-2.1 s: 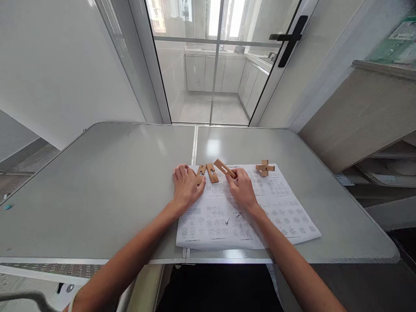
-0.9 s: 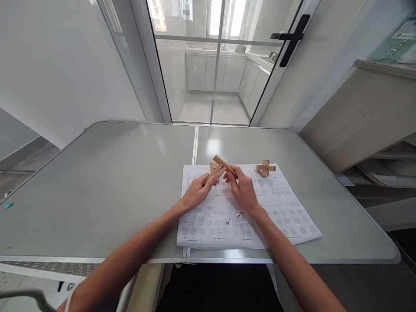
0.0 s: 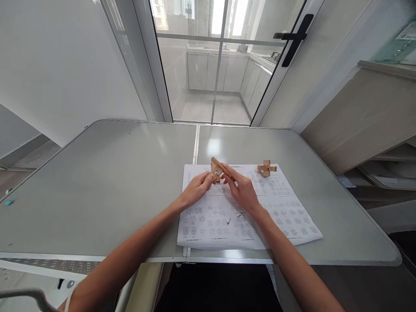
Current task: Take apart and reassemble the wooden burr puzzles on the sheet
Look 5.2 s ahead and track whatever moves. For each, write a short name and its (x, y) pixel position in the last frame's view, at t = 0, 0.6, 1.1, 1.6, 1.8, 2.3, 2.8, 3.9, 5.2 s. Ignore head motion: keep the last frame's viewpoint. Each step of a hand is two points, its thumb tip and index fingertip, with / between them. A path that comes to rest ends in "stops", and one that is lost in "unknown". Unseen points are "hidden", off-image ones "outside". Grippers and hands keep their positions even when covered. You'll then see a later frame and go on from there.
flat slotted wooden slat: (220, 166) (221, 166) (215, 171) (215, 172) (213, 170) (209, 167) (209, 166) stops
flat notched wooden slat: (215, 174) (216, 173) (218, 169) (217, 168) (216, 166) (211, 164) stops
flat notched wooden slat: (216, 177) (216, 177) (216, 177) (216, 177) (216, 177) (216, 177) (216, 177) (222, 176) (225, 170)
left hand: (215, 175)/(217, 184) (215, 172)/(213, 184) (215, 173)/(214, 183) (215, 172)/(215, 180) (214, 170)/(215, 178) (212, 168)/(211, 176) (210, 166)/(211, 174) (209, 166)/(211, 173) (211, 168)/(209, 177)
right hand: (227, 177)/(222, 163) (229, 175)/(223, 163) (224, 181)/(215, 170) (222, 182)/(214, 171) (220, 181)/(215, 171) (222, 179)/(220, 174) (216, 186)/(214, 177) (224, 180)/(222, 170) (230, 173)/(226, 171)

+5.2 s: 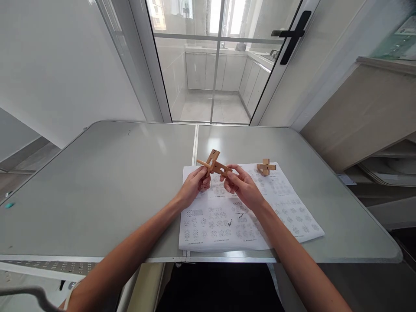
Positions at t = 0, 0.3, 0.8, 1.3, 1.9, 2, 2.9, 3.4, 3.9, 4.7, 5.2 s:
flat slotted wooden slat: (205, 165) (206, 165) (205, 166) (214, 171) (216, 171) (216, 171) (222, 172) (229, 163) (251, 163) stops
flat notched wooden slat: (211, 162) (212, 162) (210, 163) (216, 165) (218, 165) (218, 165) (223, 171) (228, 162) (247, 161) stops
flat notched wooden slat: (221, 170) (221, 170) (218, 171) (218, 173) (220, 175) (221, 175) (217, 171) (228, 161) (249, 164) stops
left hand: (209, 167)/(208, 177) (210, 167)/(210, 177) (210, 167)/(208, 178) (215, 175)/(215, 183) (213, 176)/(213, 185) (214, 179)/(215, 187) (221, 183)/(222, 194) (217, 176)/(217, 184) (221, 180)/(217, 187) (222, 183)/(218, 189) (223, 186)/(219, 191)
right hand: (229, 172)/(225, 170) (229, 173)/(225, 170) (228, 173)/(224, 170) (225, 174)/(223, 175) (224, 176)/(220, 179) (225, 175)/(221, 178) (228, 174)/(224, 173) (233, 168)/(231, 170) (242, 165)/(243, 166) (231, 171)/(232, 171) (230, 171)/(231, 172)

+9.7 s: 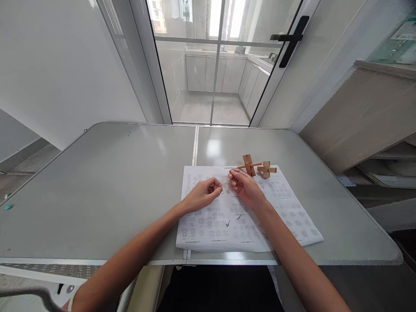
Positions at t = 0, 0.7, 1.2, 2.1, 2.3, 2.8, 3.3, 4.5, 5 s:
chunky light wooden burr puzzle: (266, 170) (267, 169) (268, 168) (269, 167) (269, 167) (272, 163) (234, 162) (218, 174) (218, 175)
left hand: (223, 189)/(221, 193) (223, 189)/(221, 194) (223, 189)/(221, 194) (224, 190)/(221, 194) (224, 190)/(221, 194) (223, 190)/(221, 194) (224, 188)/(221, 192) (224, 184)/(220, 170) (224, 185)/(216, 169)
right hand: (231, 171)/(231, 173) (270, 165)/(263, 172) (271, 168)/(268, 170) (266, 164)/(265, 168) (268, 165)/(265, 167) (270, 163)/(266, 167) (232, 170)/(232, 178) (224, 179)/(224, 177) (226, 176)/(221, 172)

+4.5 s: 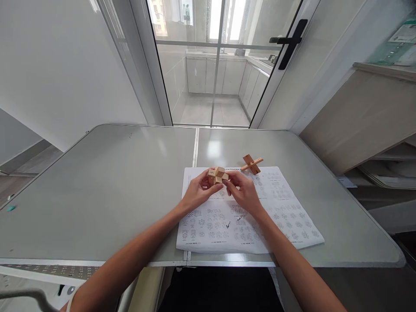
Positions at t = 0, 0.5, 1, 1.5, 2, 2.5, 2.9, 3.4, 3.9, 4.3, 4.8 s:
chunky light wooden burr puzzle: (218, 175) (218, 176) (218, 177) (214, 181) (221, 177) (220, 177) (221, 178) (221, 176) (223, 171) (229, 176) (231, 173)
left hand: (224, 185)/(221, 172) (224, 187)/(217, 171) (225, 187)/(218, 173) (228, 191)/(221, 176) (217, 176)/(220, 173) (213, 172)/(218, 174) (215, 173)/(220, 174) (215, 174)/(220, 174) (214, 175)/(217, 176) (218, 178)/(221, 177) (206, 166)/(204, 172)
right hand: (225, 180)/(224, 179) (226, 178)/(221, 174) (226, 179)/(224, 174) (222, 181)/(219, 174) (218, 185)/(216, 179) (218, 186)/(213, 180) (220, 185)/(215, 187) (225, 182)/(214, 185) (228, 177)/(220, 190) (230, 186)/(231, 197) (230, 180)/(224, 177)

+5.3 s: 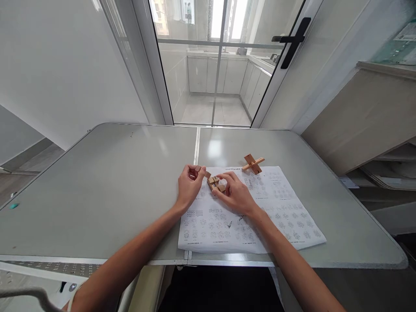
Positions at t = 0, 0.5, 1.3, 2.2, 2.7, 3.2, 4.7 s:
flat slotted wooden slat: (254, 164) (254, 164) (254, 164) (254, 164) (254, 164) (253, 162) (214, 180)
flat notched wooden slat: (253, 164) (253, 164) (253, 164) (253, 164) (253, 164) (250, 160) (211, 179)
flat notched wooden slat: (254, 166) (254, 166) (254, 166) (254, 166) (254, 166) (252, 163) (214, 179)
chunky light wooden burr puzzle: (216, 181) (225, 177) (214, 179) (209, 182) (199, 173) (199, 174) (190, 169)
light notched wooden block: (213, 185) (224, 179) (213, 182) (208, 183) (199, 175) (200, 174) (190, 170)
light notched wooden block: (205, 173) (207, 175) (209, 177) (206, 182) hidden hidden (186, 171)
left hand: (205, 167)/(200, 173) (213, 180)/(210, 176) (215, 189)/(213, 174) (216, 186)/(216, 175) (204, 177)/(204, 164) (207, 178)/(207, 166) (221, 200)/(214, 166)
right hand: (215, 191)/(216, 179) (221, 184)/(224, 180) (219, 184)/(219, 183) (218, 184)/(215, 184) (225, 173)/(222, 177) (253, 161)/(246, 168) (223, 176)/(225, 192)

